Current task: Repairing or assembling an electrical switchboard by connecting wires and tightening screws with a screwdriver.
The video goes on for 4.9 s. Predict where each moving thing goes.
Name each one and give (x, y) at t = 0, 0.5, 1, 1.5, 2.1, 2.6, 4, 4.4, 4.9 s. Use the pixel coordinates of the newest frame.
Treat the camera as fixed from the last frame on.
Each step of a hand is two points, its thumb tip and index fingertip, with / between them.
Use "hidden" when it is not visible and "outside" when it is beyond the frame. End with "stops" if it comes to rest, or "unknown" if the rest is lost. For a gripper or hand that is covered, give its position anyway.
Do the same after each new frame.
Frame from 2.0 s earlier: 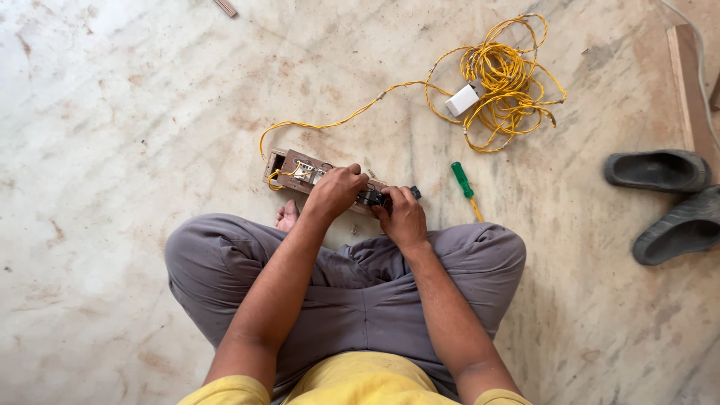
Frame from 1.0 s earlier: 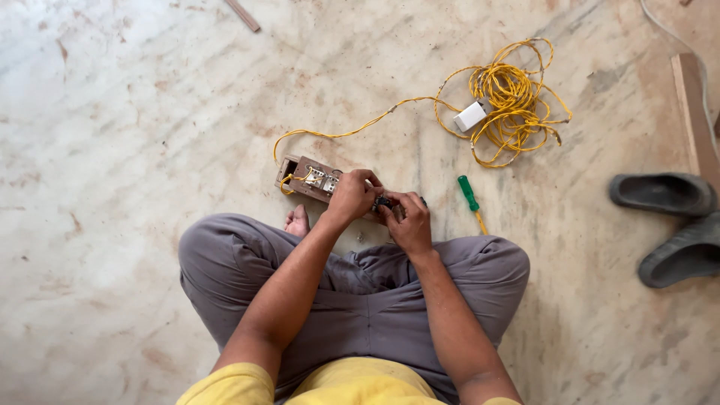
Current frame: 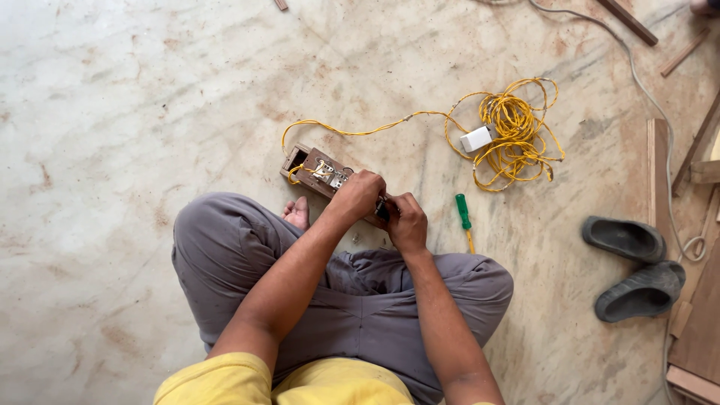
left hand: (375, 195)/(380, 193) (376, 192)/(380, 193) (375, 194)/(376, 194) (375, 192)/(373, 194) (376, 221)/(369, 205) (377, 209)/(376, 204) (377, 205)/(375, 203) (379, 204)/(376, 203) (380, 204)/(381, 199)
right hand: (386, 201)/(386, 196) (385, 203)/(382, 196) (380, 202)/(388, 204) (370, 227)/(384, 202) (375, 217)/(380, 201) (374, 216)/(380, 205) (386, 209)/(387, 201) stops

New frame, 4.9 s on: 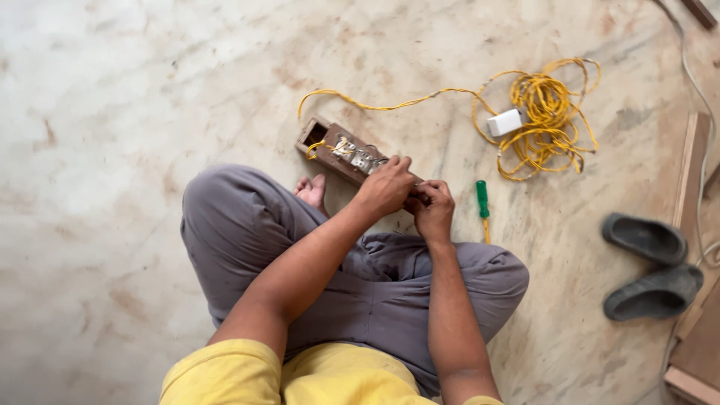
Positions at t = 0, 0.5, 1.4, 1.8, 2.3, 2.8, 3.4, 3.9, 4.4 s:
small yellow screwdriver: hidden hidden hidden hidden (442, 198) (424, 189) stops
right hand: (409, 199)/(410, 189) (407, 199)/(408, 191) (404, 195)/(408, 186) (409, 193)/(410, 184) (460, 188)/(469, 188) (429, 186)/(436, 189) (414, 189)/(432, 179) (431, 193)/(440, 178) (435, 192)/(434, 182)

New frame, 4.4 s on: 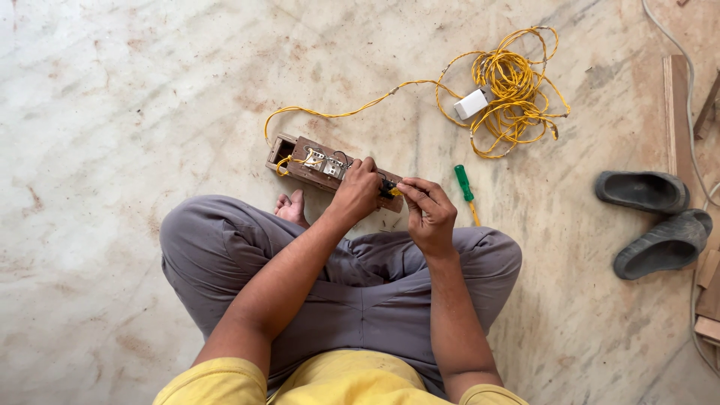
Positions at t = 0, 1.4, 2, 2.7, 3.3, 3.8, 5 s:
left hand: (376, 192)/(376, 188) (375, 188)/(380, 184) (369, 191)/(376, 181) (364, 186)/(374, 178) (362, 185)/(373, 179) (364, 183)/(375, 177) (363, 183)/(379, 173)
right hand: (405, 191)/(400, 182) (402, 193)/(404, 182) (398, 191)/(414, 169) (388, 204)/(398, 164) (386, 206)/(400, 165) (393, 202)/(400, 162) (382, 204)/(397, 164)

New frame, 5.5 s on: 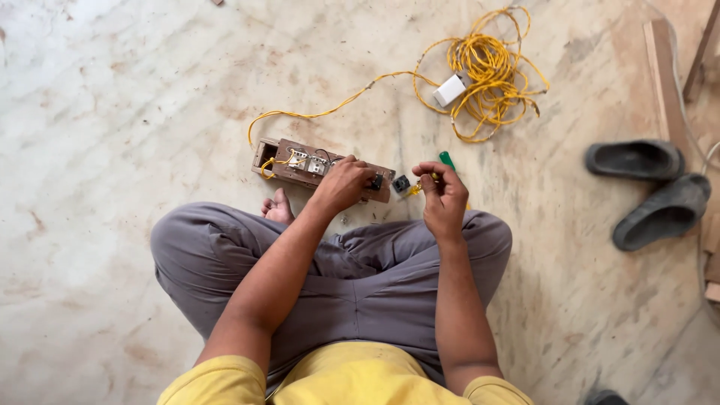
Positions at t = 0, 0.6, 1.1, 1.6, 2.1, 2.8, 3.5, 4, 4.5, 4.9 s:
wooden switchboard with sockets and switches: (331, 170) (330, 168) (331, 169) (330, 165) (328, 165) (332, 165) (330, 163) (333, 163) (335, 159) (347, 157)
small yellow screwdriver: (415, 189) (379, 184) (378, 184) hidden hidden (373, 177) hidden hidden (377, 177) (390, 177)
left hand: (365, 186)/(373, 179) (366, 191)/(372, 183) (368, 187)/(373, 182) (369, 182)/(373, 177) (368, 180)/(374, 176) (371, 180)/(375, 175) (370, 182)/(374, 176) (370, 182)/(376, 175) (380, 172)/(375, 171) (388, 182)/(387, 174)
right hand: (421, 174)/(418, 167) (384, 182)/(388, 174) (373, 183)/(380, 161) (369, 179)/(379, 170) (369, 183)/(374, 172) (375, 179)/(375, 165) (370, 179)/(379, 160) (375, 176)/(383, 161) (376, 173)/(389, 170) (403, 183)/(394, 174)

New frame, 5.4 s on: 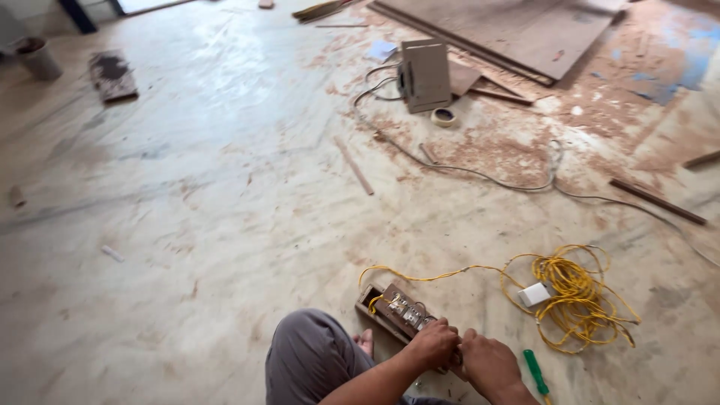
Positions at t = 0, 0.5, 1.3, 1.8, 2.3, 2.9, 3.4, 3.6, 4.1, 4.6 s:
wooden switchboard with sockets and switches: (417, 322) (420, 325) (409, 319) (418, 330) (421, 331) (420, 336) (424, 339) stops
small yellow screwdriver: hidden hidden hidden hidden (502, 352) (484, 348) (494, 352) stops
left hand: (452, 360)/(454, 352) (455, 360)/(455, 356) (448, 349)/(451, 340) (445, 357)/(455, 351) (448, 348)/(453, 336) (442, 364)/(452, 328) (430, 359)/(446, 324) (430, 357)/(445, 323) (430, 347)/(443, 324) (439, 352)/(448, 326)
right hand: (456, 354)/(476, 347) (472, 366)/(476, 363) (454, 358)/(459, 357) (465, 362)/(483, 371) (487, 349)/(486, 364) (462, 356)/(473, 357) (471, 359)/(481, 361) stops

